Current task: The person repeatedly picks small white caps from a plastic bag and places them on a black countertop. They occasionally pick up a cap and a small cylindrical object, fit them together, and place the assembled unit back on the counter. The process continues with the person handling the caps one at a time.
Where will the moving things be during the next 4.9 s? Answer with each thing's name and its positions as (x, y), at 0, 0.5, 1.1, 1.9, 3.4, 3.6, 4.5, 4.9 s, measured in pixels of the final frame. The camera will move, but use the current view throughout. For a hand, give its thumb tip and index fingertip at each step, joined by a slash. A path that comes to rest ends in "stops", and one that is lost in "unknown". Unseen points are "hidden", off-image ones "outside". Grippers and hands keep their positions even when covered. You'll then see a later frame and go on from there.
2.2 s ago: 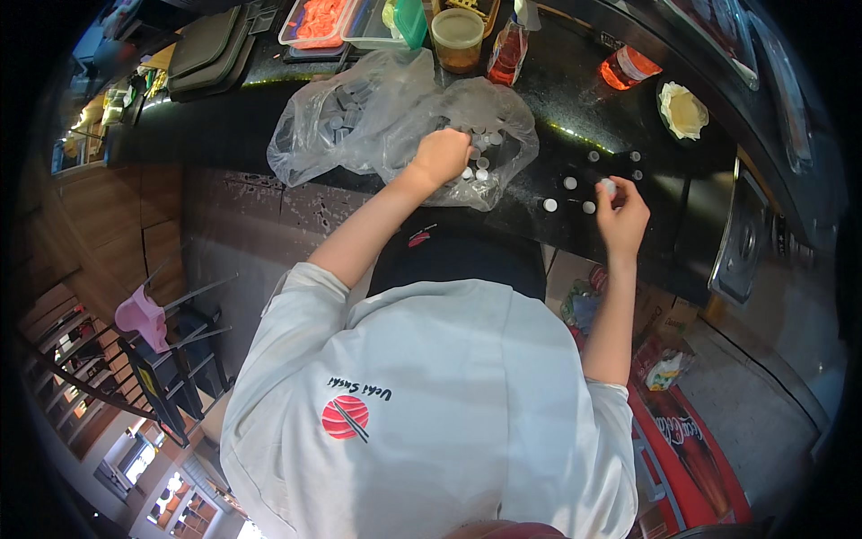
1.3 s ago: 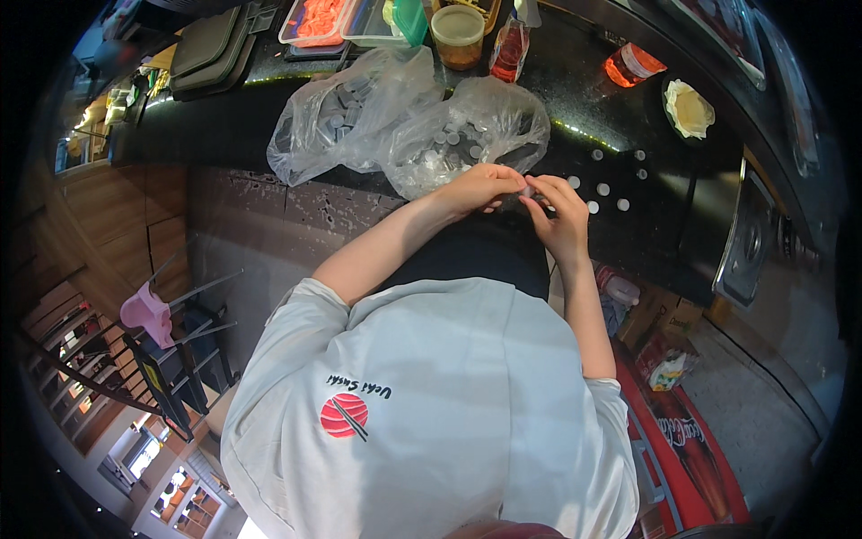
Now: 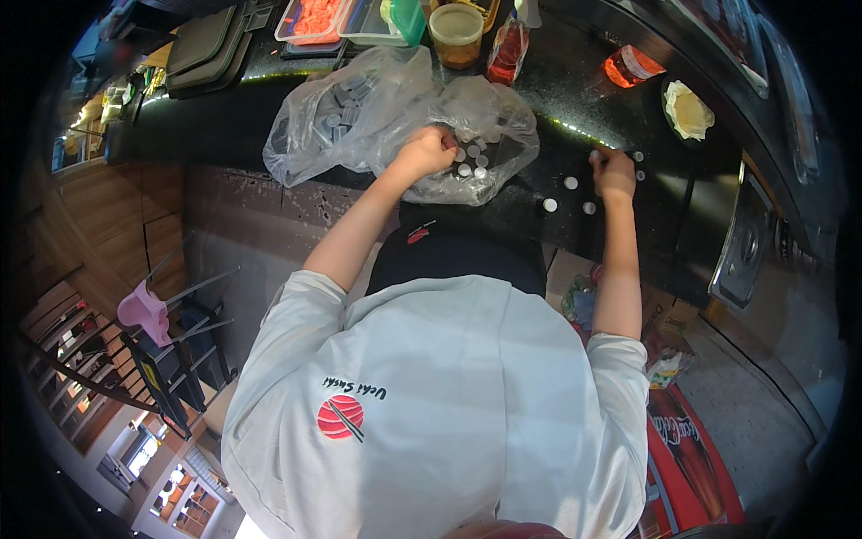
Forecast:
small dark sauce bottle: (593, 160) (593, 160) (597, 167) (503, 196) (501, 205) (504, 204) stops
small white cap: (594, 155) (594, 156) (600, 162) (519, 200) stops
left hand: (455, 151)/(449, 148) (462, 175)/(460, 164) (468, 149)/(470, 162) (506, 169)/(510, 189) (508, 183)/(509, 209) (508, 183)/(506, 205) (505, 168)/(506, 194) (504, 173)/(504, 199)
right hand: (594, 160)/(597, 149) (593, 160)/(597, 151) (595, 162)/(603, 154) (515, 211)/(517, 189) (504, 205)/(528, 205) (519, 219)/(530, 200) (510, 207)/(524, 205) (514, 213)/(516, 191)

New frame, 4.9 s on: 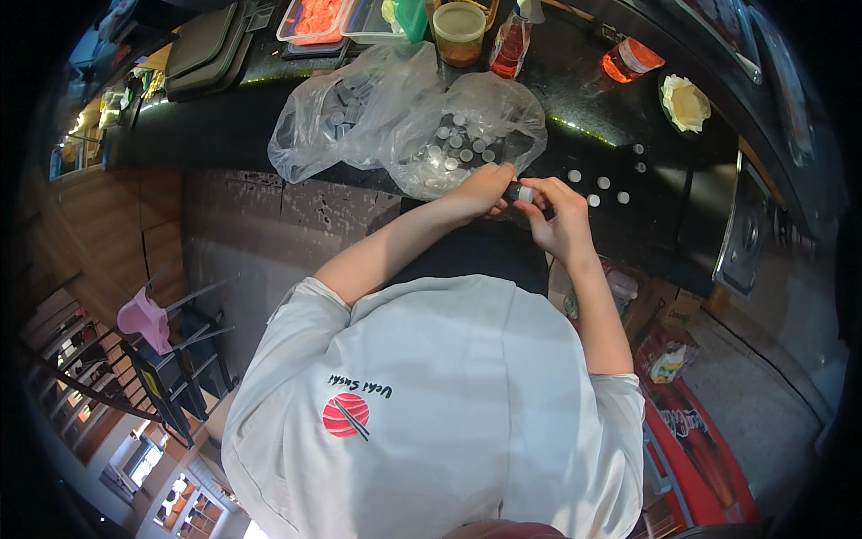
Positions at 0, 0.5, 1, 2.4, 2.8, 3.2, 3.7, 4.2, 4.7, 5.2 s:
small dark sauce bottle: (515, 191) (583, 165) (596, 159) stops
small dark sauce bottle: (640, 168) (640, 168) (640, 168) (640, 168) (640, 168) (640, 168) (640, 168) (640, 168) (643, 177) (604, 161)
small white cap: (525, 194) (587, 160) (599, 155) stops
small white cap: hidden hidden hidden (520, 174) (644, 172) (638, 169) (637, 169) (635, 169) (640, 175) (615, 173)
left hand: (509, 167)/(511, 192) (475, 132)/(461, 132) (475, 103)/(478, 92) (521, 167)/(512, 175) (522, 177)/(526, 190) (514, 180)/(517, 196) (511, 180)/(514, 196) (510, 179)/(514, 195) (512, 179)/(517, 195) (563, 148)/(579, 179)
right hand: (522, 205)/(524, 182) (580, 160)/(588, 153) (595, 159)/(601, 146) (518, 188)/(527, 163) (637, 169)/(647, 165) (634, 169)/(642, 165) (633, 169)/(639, 166) (632, 170)/(638, 166) (635, 175)/(642, 172) (604, 182)/(606, 167)

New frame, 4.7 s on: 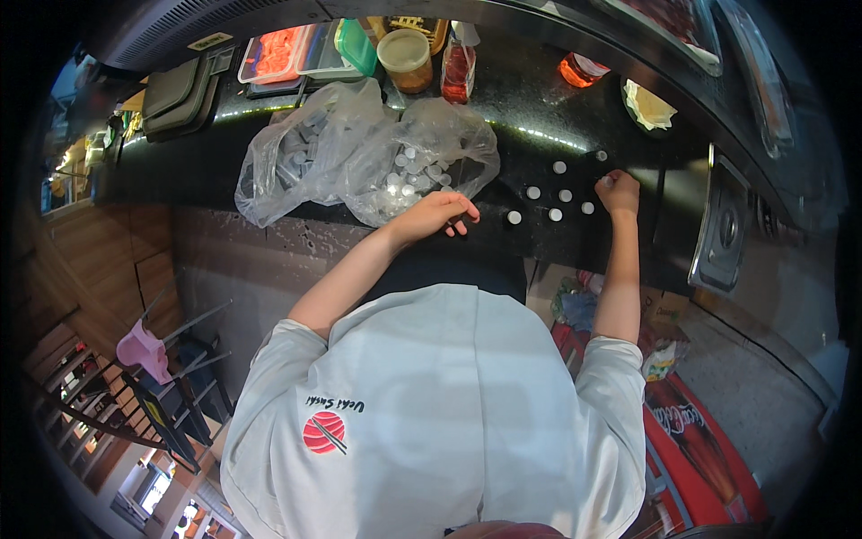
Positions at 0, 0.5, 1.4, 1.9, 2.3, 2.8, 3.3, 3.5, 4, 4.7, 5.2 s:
small dark sauce bottle: (606, 185) (536, 191) (488, 214) (487, 213) (479, 210) (472, 210) (416, 282) (392, 342) (369, 411) (294, 473) (238, 453)
small white cap: (607, 181) (566, 191) (521, 210) (530, 206) (527, 228) (514, 221) (440, 275) (416, 339) (379, 415) (288, 470) (208, 436)
left hand: (467, 204)/(475, 219) (510, 172)/(531, 200) (506, 173)/(513, 204) (507, 175)/(513, 209) (503, 170)/(506, 205) (503, 170)/(508, 202) (436, 194)/(451, 224) (390, 262)/(412, 283) (354, 359)/(374, 358) (284, 439)/(296, 444) (240, 429)/(242, 429)
right hand: (602, 181)/(609, 177) (555, 201)/(556, 185) (516, 227)/(519, 194) (516, 221)/(521, 189) (520, 243)/(507, 201) (507, 233)/(495, 201) (453, 277)/(417, 264) (426, 338)/(391, 335) (385, 414)/(364, 419) (293, 469)/(284, 472) (207, 433)/(211, 442)

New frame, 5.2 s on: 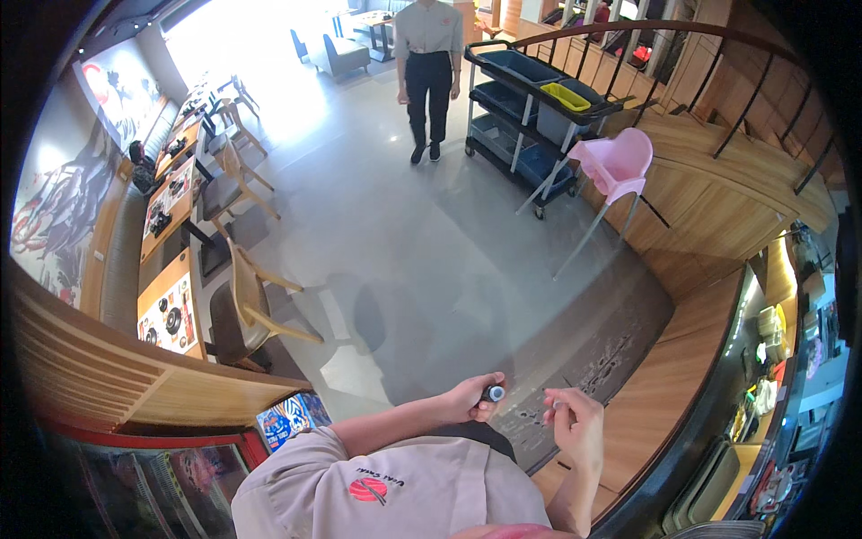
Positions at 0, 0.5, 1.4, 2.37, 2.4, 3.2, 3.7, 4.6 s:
small dark sauce bottle: (492, 393) (544, 324) (539, 207) (536, 198) (536, 198) (536, 211) (536, 195) (532, 180)
small white cap: (556, 406) (571, 310) (574, 188) (543, 167) (543, 167) (540, 173) hidden hidden
left hand: (500, 374)/(499, 396) (548, 307)/(551, 324) (542, 195)/(545, 207) (537, 185)/(541, 197) (537, 184)/(541, 196) (540, 206)/(542, 215) (538, 196)/(539, 207) (530, 187)/(533, 190)
right hand: (559, 406)/(547, 392) (604, 344)/(589, 331) (569, 196)/(569, 180) (545, 172)/(540, 162) (544, 172)/(540, 162) (544, 181)/(539, 170) (544, 185)/(538, 173) (547, 166)/(536, 160)

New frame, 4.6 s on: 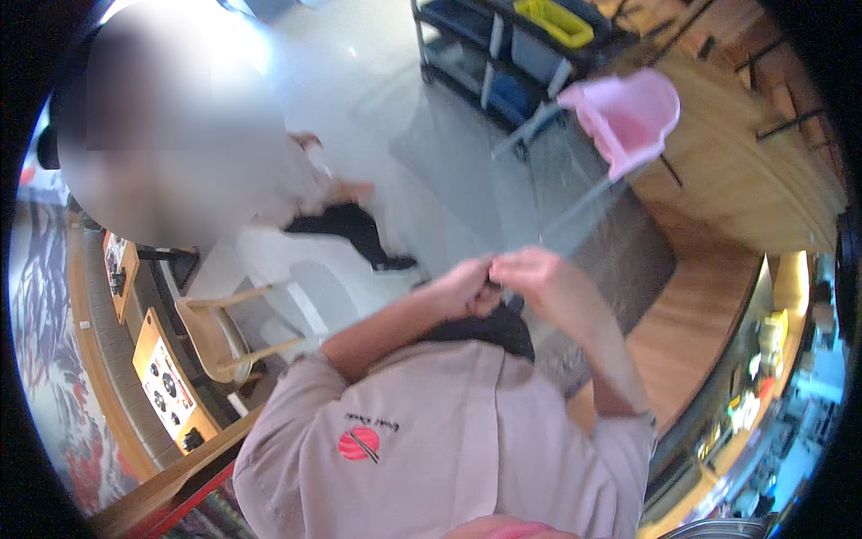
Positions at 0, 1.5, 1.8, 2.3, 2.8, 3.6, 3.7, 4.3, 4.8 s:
small dark sauce bottle: (492, 279) (650, 358) (679, 387) (656, 455) outside outside outside outside outside
left hand: (494, 256)/(495, 275) (640, 348)/(637, 355) (670, 378)/(664, 380) (649, 448)/(644, 445) outside/(541, 538) outside outside outside outside
right hand: (514, 285)/(496, 273) (650, 370)/(656, 372) (684, 397)/(687, 400) (663, 456)/(658, 462) outside outside outside outside outside

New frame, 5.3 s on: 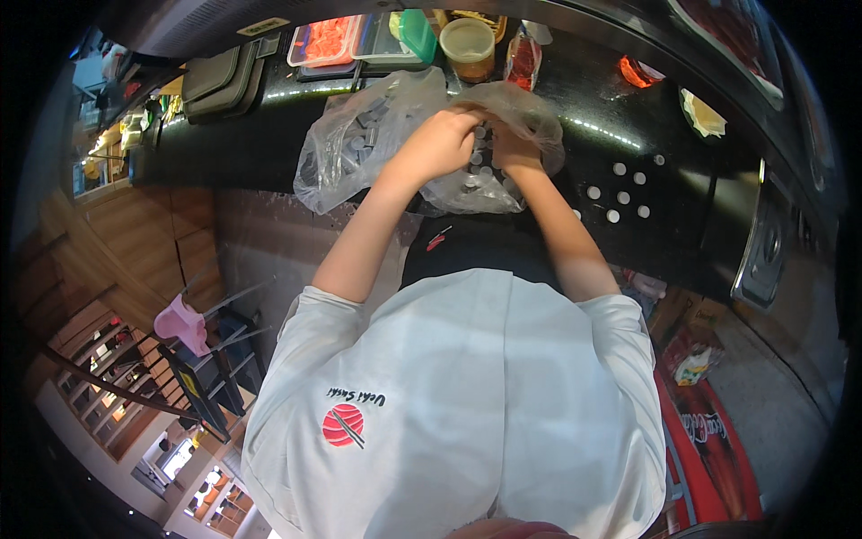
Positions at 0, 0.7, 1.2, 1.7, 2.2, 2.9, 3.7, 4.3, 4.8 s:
small dark sauce bottle: (659, 160) (659, 160) (659, 160) (659, 160) (659, 160) (659, 160) (657, 162) (603, 191) (586, 209)
small white cap: hidden (478, 152) (552, 191) (587, 190) (653, 158) (651, 155) (658, 159) (618, 200) (598, 213)
clear plastic bag of white caps: (488, 147) (492, 150) (518, 152) (518, 152) (518, 152) (518, 152) (518, 152) hidden hidden
left hand: (468, 131)/(490, 115) (468, 136)/(476, 130) (546, 180)/(546, 194) (582, 187)/(574, 187) (568, 182)/(570, 182) (564, 183)/(568, 187) (565, 178)/(568, 182) (588, 148)/(592, 186) (579, 166)/(582, 200)
right hand: (496, 127)/(493, 112) (487, 158)/(484, 142) (555, 195)/(552, 179) (591, 200)/(596, 184) (652, 162)/(658, 154) (648, 158)/(653, 150) (652, 162)/(659, 158) (620, 211)/(620, 185) (581, 224)/(608, 219)

